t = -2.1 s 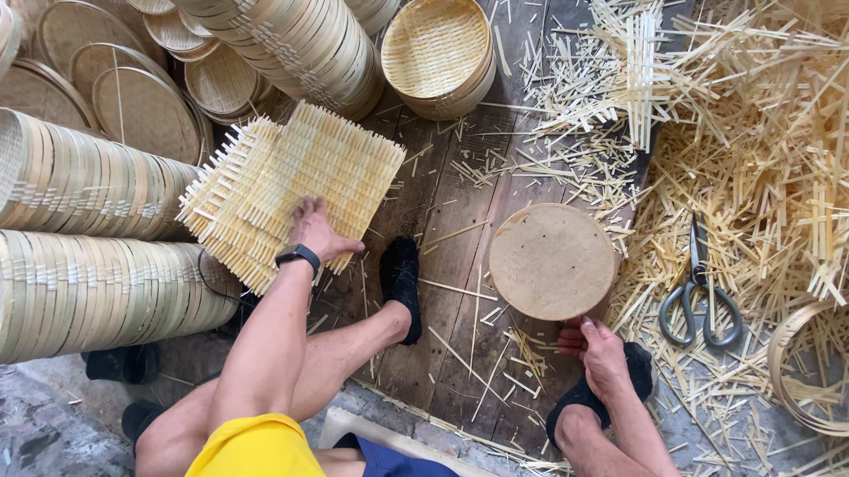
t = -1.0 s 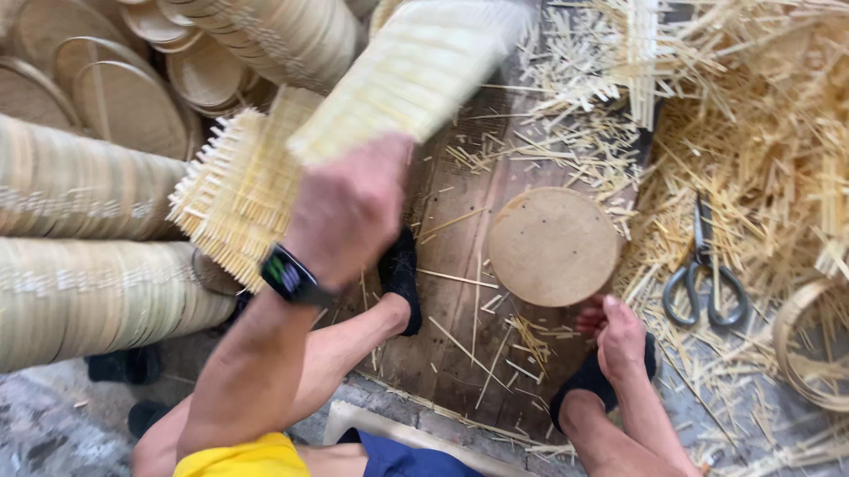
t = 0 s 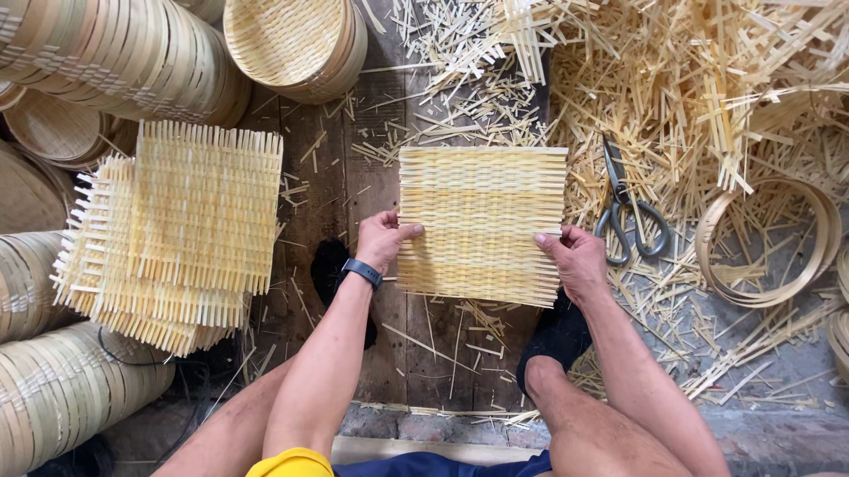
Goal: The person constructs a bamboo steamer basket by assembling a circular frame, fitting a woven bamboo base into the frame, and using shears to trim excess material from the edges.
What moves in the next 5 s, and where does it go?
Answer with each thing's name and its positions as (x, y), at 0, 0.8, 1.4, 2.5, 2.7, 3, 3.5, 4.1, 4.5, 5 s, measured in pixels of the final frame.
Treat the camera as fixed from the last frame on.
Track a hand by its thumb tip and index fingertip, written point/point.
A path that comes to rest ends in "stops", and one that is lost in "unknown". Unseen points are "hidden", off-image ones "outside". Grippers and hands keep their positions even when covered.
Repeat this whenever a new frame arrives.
bamboo hoop: hidden hidden hidden (536, 252) (519, 259) (500, 247) (502, 201) (521, 283) (515, 283) (512, 318)
left hand: (421, 228)/(407, 213) (465, 294)/(492, 236) (474, 286)/(498, 232) (449, 183)/(485, 212) (438, 196)/(458, 220) (414, 192)/(429, 217) (413, 218)/(438, 248) (466, 212)/(471, 211) (465, 226)/(476, 231) (460, 189)/(463, 254)
right hand: (537, 239)/(541, 234) (539, 237)/(545, 238) (673, 234)/(692, 234) (636, 219)/(622, 205) (622, 207)/(596, 224) (614, 208)/(579, 218) (595, 237)/(565, 263) (543, 242)/(571, 194) (505, 239)/(507, 216) (484, 261)/(472, 245)

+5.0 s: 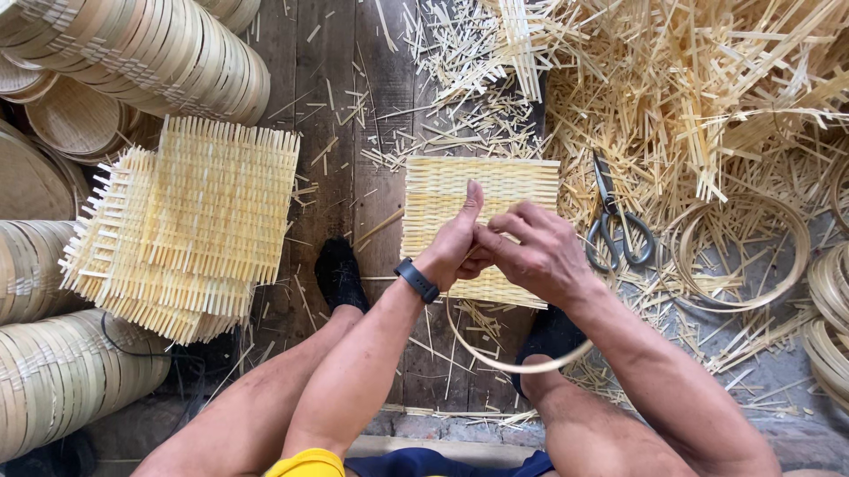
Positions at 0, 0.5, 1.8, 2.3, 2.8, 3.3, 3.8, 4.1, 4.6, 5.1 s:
bamboo hoop: (517, 302) (534, 282) (502, 241) (484, 225) (481, 227) (482, 226) (483, 229) (483, 233) (484, 226) (477, 222)
left hand: (467, 181)/(470, 243) (470, 189)/(483, 229) (424, 161)/(429, 189) (426, 211)/(419, 197) (423, 218)/(414, 211) (425, 218)/(419, 214) (426, 221)/(421, 216) (428, 225)/(421, 221) (477, 175)/(479, 166) (477, 165)/(475, 166)
right hand: (491, 247)/(481, 230) (501, 221)/(512, 206) (590, 204)/(572, 208) (542, 220)/(552, 210) (540, 222)/(547, 213) (542, 219)/(549, 213) (541, 223)/(549, 216) (538, 225)/(547, 219) (443, 278)/(441, 234) (486, 172)/(487, 160)

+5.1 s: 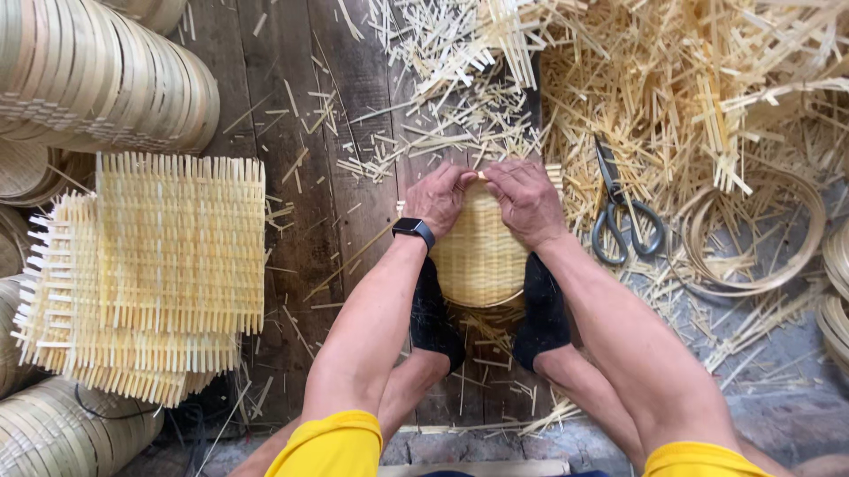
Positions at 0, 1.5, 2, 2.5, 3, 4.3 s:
woven bamboo mat: (480, 238) (474, 241) (484, 234) (502, 230) (487, 241) (486, 255)
round wooden mold: hidden hidden hidden (498, 214) (484, 237) (486, 251)
bamboo hoop: (480, 241) (476, 244) (483, 235) (496, 228) (481, 241) (480, 254)
large metal shears: (618, 204) (618, 204) (618, 204) (618, 204) (609, 217) (589, 270)
left hand: (474, 174)/(471, 172) (413, 206)/(412, 214) (475, 185)/(451, 148) (478, 267)/(498, 256) (514, 255)/(478, 207) (499, 271)/(482, 212)
right hand: (487, 186)/(487, 172) (419, 190)/(446, 182) (562, 151)/(570, 143) (639, 264)/(649, 249) (607, 256)/(618, 240) (569, 281)/(601, 268)

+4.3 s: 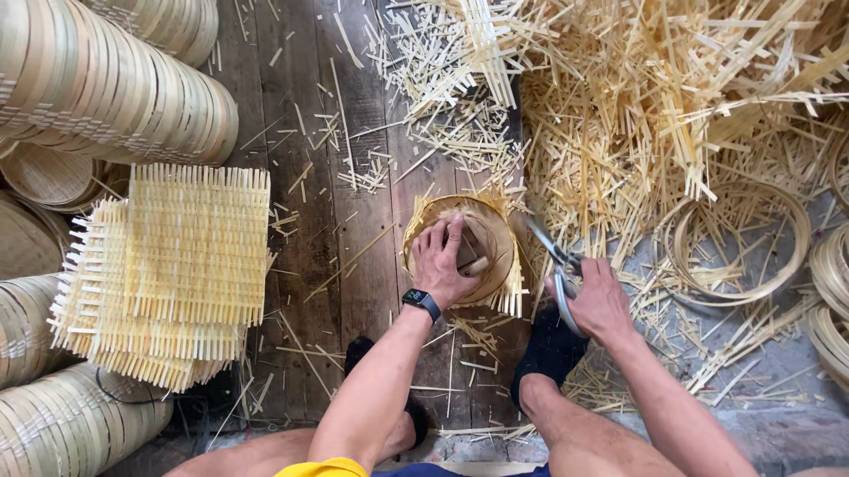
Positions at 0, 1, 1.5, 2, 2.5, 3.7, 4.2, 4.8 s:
large metal shears: (561, 265) (545, 243) (541, 234) (537, 223) (534, 225) (528, 226) (529, 218) (536, 220)
left hand: (481, 269)/(459, 212) (488, 276)/(467, 214) (485, 285)/(484, 220) (482, 272)/(451, 211) (467, 281)/(474, 218) (489, 284)/(499, 244) (501, 258)/(451, 213) (494, 276)/(468, 208)
right hand: (546, 279)/(581, 266) (547, 259)/(582, 239) (546, 243)/(573, 223) (544, 237)/(572, 221) (556, 228)/(572, 226) (536, 238)/(566, 224) (539, 235)/(563, 216) (567, 221)/(575, 217)

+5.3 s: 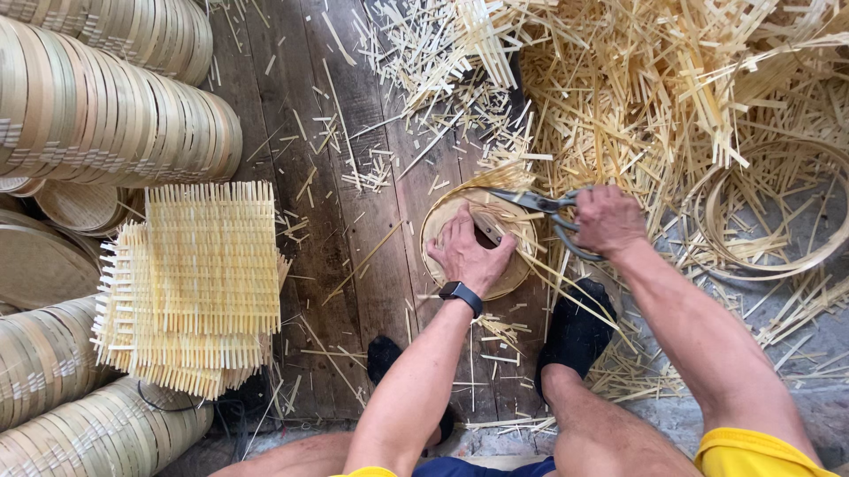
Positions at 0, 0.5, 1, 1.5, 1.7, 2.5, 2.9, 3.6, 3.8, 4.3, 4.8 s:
woven bamboo mat: (480, 241) (481, 246) (480, 247) (480, 252) (480, 255) (474, 238) (470, 239) (458, 257) stops
round wooden mold: (483, 240) (483, 243) (483, 247) (483, 252) (482, 255) (477, 235) (474, 235) (452, 255) stops
bamboo hoop: (480, 242) (481, 246) (480, 247) (480, 252) (480, 255) (474, 238) (470, 239) (457, 256) stops
large metal shears: (553, 208) (557, 218) (564, 216) (559, 216) (536, 210) (640, 278) (706, 121) (607, 220) (601, 194) (662, 51) outside
heap of yellow bamboo offcuts: (677, 86) (677, 86) (677, 86) (677, 86) (677, 86) (677, 86) (694, 27) (711, 1) outside outside outside
bunch of pale bamboo trimmings: (464, 46) (464, 46) (464, 46) (464, 46) (464, 46) (464, 46) (464, 46) (451, 6) (458, 17) outside outside
left hand: (511, 237)/(461, 202) (515, 245)/(467, 205) (514, 264)/(487, 209) (506, 283)/(505, 232) (502, 288)/(509, 239) (494, 217)/(468, 205) (488, 223)/(464, 205) (485, 145)/(417, 98) (477, 102)/(409, 74) (548, 81)/(534, 11) (539, 88)/(534, 38)
right hand: (571, 212)/(595, 209) (581, 223)/(595, 219) (586, 222)/(604, 216) (576, 231)/(600, 207) (555, 229)/(582, 212) (633, 298)/(664, 302) (686, 129)/(739, 137) (586, 229)/(614, 220) (578, 194)/(602, 191) (650, 53)/(675, 52) outside

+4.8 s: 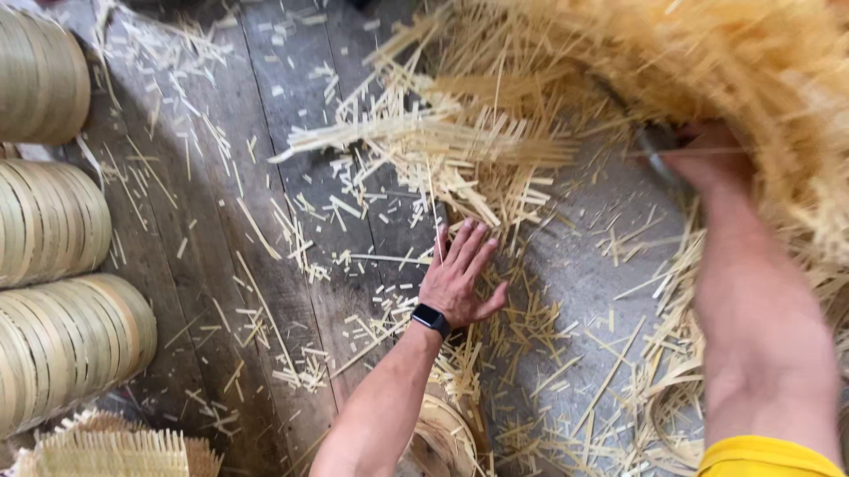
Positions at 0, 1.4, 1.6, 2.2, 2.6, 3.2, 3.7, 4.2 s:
woven bamboo mat: (438, 444) (468, 421) (470, 421) (465, 415) (463, 409) (450, 431) outside outside
round wooden mold: (424, 454) (465, 416) (467, 416) (462, 402) (464, 391) (454, 394) (443, 431) outside
bamboo hoop: (435, 444) (468, 421) (470, 422) (465, 415) (463, 409) (450, 431) outside outside
large metal shears: (653, 146) (596, 366) stops
heap of yellow bamboo offcuts: (716, 66) (725, 458) stops
bunch of pale bamboo trimmings: (431, 146) (449, 169) stops
thin bamboo strip: hidden outside outside outside outside (591, 435) stops
left hand: (503, 283)/(492, 235) (466, 352)/(454, 342) (470, 352)/(457, 342) (404, 389)/(403, 386) (412, 395)/(404, 389) (443, 447)/(448, 438) (408, 463)/(411, 448) outside/(408, 460)
right hand: (656, 157)/(674, 138) (514, 395)/(522, 387) (514, 392)/(526, 390) (531, 447)/(537, 438) (532, 431)/(534, 415) (508, 422)/(509, 423) (485, 465)/(518, 405) outside/(472, 452)

